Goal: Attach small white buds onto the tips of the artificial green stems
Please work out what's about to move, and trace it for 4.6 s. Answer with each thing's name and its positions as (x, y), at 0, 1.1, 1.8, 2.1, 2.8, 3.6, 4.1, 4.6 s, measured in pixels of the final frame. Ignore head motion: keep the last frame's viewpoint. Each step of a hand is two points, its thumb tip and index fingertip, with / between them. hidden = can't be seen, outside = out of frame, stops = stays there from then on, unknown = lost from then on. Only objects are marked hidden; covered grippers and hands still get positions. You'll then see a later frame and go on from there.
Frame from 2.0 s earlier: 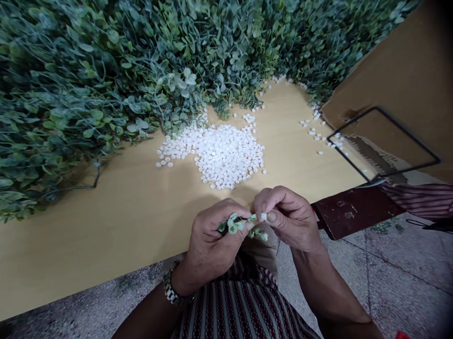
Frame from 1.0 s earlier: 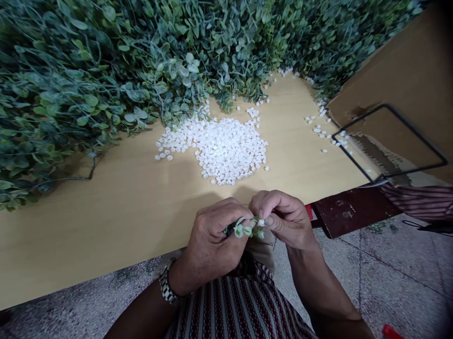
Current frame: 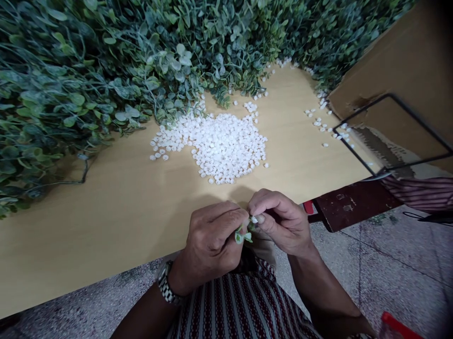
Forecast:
small green artificial sprig with white buds: (245, 233) (247, 236) (241, 218) (242, 216) (241, 211) (253, 224) stops
small white bud: hidden hidden hidden hidden (264, 163) (267, 218) (267, 219) (263, 219)
left hand: (237, 226)/(249, 240) (240, 226)/(250, 242) (240, 217)/(246, 219) (247, 218)/(251, 216) (241, 204)/(248, 206) (253, 219)/(271, 225) (251, 220)/(266, 233) (249, 218)/(262, 232)
right hand: (256, 218)/(252, 218) (253, 224)/(258, 224) (259, 223)/(257, 215) (257, 210)/(258, 217) (269, 164)/(267, 167) (267, 215)/(266, 218) (269, 218)/(266, 220) (264, 216)/(262, 219)

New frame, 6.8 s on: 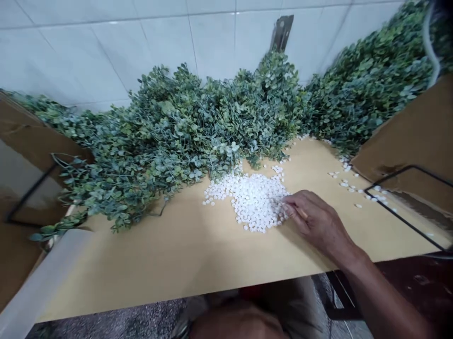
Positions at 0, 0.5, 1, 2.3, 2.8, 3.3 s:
pile of small white buds: (258, 201) (258, 201) (258, 201) (257, 204) (259, 210) (266, 203)
left hand: outside (222, 190)/(218, 175) (219, 155)/(220, 134) (220, 131)/(213, 112) (223, 155)/(226, 135) (221, 179)/(232, 159)
right hand: (287, 206)/(281, 204) (269, 181)/(260, 176) (247, 158)/(240, 156) (226, 186)/(216, 180) (248, 186)/(236, 179) (272, 173)/(263, 167)

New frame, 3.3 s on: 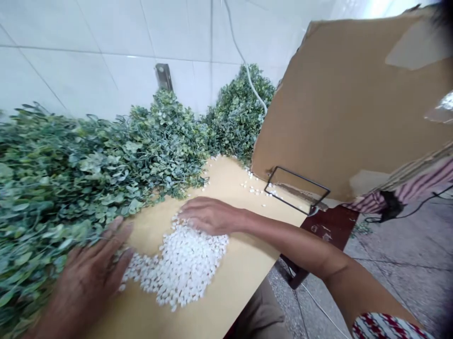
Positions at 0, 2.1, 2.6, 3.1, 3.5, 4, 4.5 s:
small green artificial sprig: hidden hidden (188, 191) (196, 186) (153, 218) (78, 330) outside
bunch of green artificial stems: (170, 146) (170, 146) (170, 146) (170, 146) (170, 146) (172, 148) (130, 132)
left hand: (129, 253)/(135, 223) (98, 266)/(112, 245) (181, 219)/(191, 209) (187, 193)/(196, 189) (155, 221)/(165, 216) outside/(101, 309) outside
right hand: (191, 216)/(183, 211) (199, 167)/(199, 163) (232, 196)/(224, 190) (213, 183)/(208, 177) (196, 200)/(190, 194) (163, 172)/(157, 149) (117, 102)/(118, 89)

